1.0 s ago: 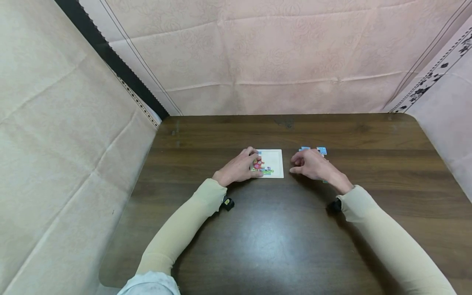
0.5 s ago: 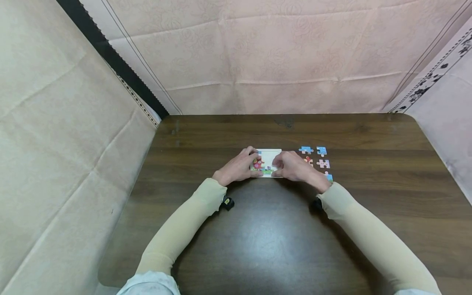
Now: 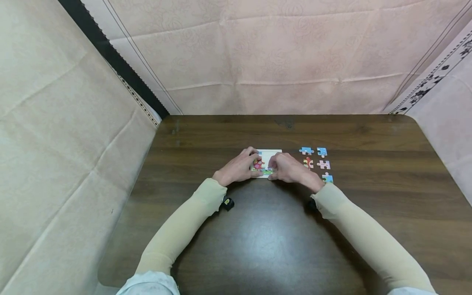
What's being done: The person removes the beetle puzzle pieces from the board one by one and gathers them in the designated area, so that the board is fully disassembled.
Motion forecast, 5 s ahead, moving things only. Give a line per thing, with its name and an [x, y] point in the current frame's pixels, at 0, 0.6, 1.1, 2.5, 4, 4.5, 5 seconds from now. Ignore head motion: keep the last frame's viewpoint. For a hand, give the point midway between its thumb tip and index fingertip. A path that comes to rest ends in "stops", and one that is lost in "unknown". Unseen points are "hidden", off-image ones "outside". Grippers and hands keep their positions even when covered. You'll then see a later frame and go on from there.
green and purple puzzle piece: [268, 171] [267, 172] [267, 172] [287, 171] [308, 177] stops
right hand: [267, 173] [267, 173] [267, 173] [289, 173] [309, 180] [309, 179] [301, 173]

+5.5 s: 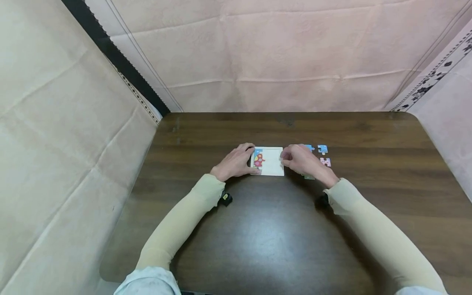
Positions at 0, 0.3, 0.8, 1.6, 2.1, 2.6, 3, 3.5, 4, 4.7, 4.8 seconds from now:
blue corner puzzle piece: [258, 152] [258, 152] [258, 152] [258, 152] [258, 151] [264, 151] [272, 149] [281, 148] [289, 147] stops
right hand: [279, 161] [266, 156] [259, 157] [259, 151] [259, 152] [265, 151] [273, 149] [283, 148] [290, 147] stops

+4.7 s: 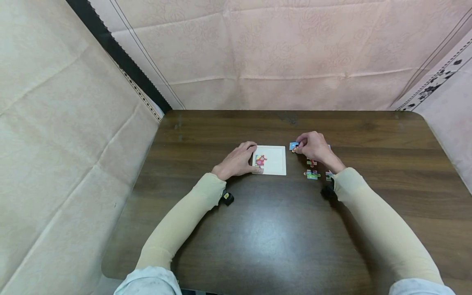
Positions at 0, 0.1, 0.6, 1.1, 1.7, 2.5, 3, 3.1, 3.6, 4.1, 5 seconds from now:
right hand: [295, 147] [295, 147] [295, 148] [296, 148] [293, 148] [272, 154] [263, 158] stops

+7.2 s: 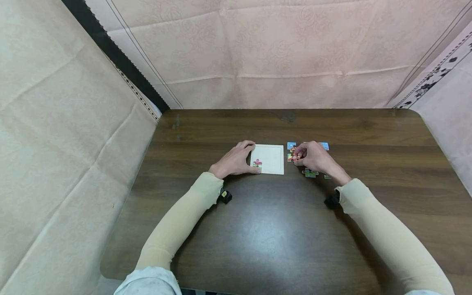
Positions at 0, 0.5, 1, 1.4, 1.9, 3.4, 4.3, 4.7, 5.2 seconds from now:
pink and green corner puzzle piece: [257, 165] [257, 165] [257, 165] [257, 165] [257, 165] [257, 165] [258, 164] [258, 164] [266, 164]
right hand: [293, 159] [293, 160] [293, 161] [293, 160] [284, 157] [258, 166] [258, 167] [257, 166] [267, 166]

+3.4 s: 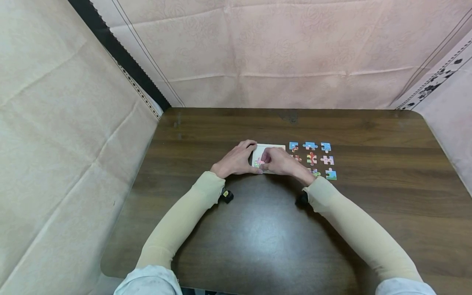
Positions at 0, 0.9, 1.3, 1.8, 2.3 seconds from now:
pink and green corner puzzle piece: [258, 164] [260, 164] [260, 164] [268, 164] hidden

